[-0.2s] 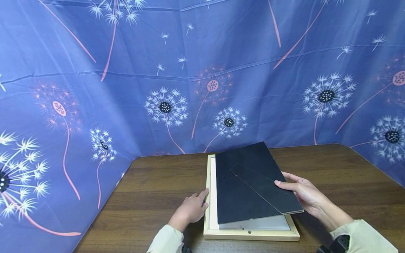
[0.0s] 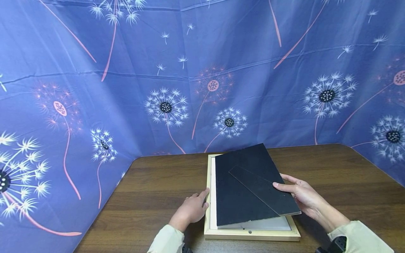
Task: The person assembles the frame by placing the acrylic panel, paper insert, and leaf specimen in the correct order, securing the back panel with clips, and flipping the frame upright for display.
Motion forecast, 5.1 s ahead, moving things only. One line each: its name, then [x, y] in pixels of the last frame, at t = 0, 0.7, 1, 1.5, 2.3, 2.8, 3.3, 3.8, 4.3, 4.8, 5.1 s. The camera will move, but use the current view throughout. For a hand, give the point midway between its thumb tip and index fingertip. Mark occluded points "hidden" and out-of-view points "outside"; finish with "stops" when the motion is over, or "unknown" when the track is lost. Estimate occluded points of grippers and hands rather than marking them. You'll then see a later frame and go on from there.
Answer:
black back panel with stand: [251, 184] [245, 187] [245, 188] stops
right hand: [283, 182] [276, 186] [276, 187] [276, 188] [276, 192] [275, 193] [273, 194] [264, 197] [258, 206] [253, 214] [252, 217]

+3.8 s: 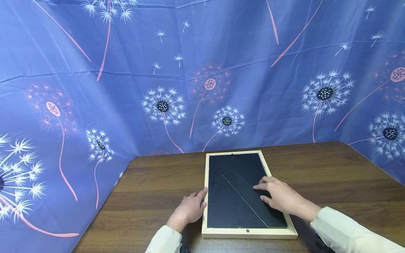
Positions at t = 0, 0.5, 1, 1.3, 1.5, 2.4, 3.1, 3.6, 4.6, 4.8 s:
right hand: [262, 195] [255, 204] [250, 213] [249, 215] [248, 215] [248, 213] [248, 211] [249, 214] [272, 187] [277, 190]

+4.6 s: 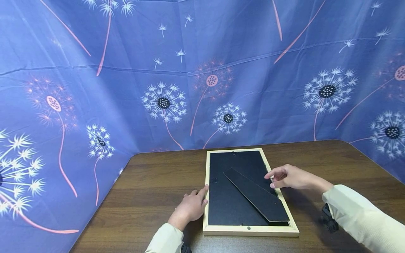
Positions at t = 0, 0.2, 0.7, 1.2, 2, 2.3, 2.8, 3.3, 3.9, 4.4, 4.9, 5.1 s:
right hand: [273, 185] [278, 188] [279, 189] [279, 190] [279, 191] [279, 192] [279, 192] [277, 192] [278, 191] [273, 178] [271, 172] [271, 173]

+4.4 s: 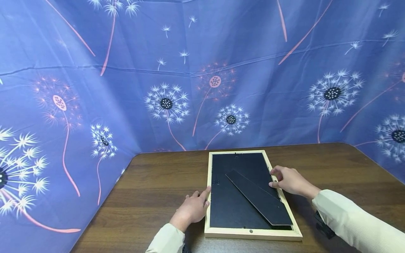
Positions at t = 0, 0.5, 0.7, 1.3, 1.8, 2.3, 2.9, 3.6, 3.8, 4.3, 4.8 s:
right hand: [276, 181] [273, 175] [273, 175] [274, 175] [273, 176] [273, 178] [272, 176] [272, 176] [273, 176] [267, 172] [252, 161]

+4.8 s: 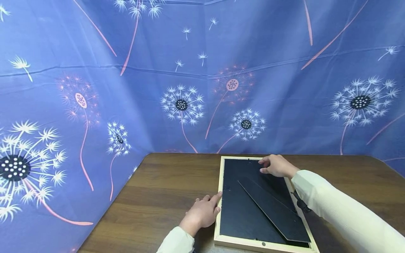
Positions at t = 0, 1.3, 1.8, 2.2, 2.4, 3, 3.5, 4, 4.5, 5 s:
right hand: [266, 169] [257, 166] [256, 166] [256, 166] [256, 166] [256, 166] [258, 169] [257, 170] [249, 178] [240, 196]

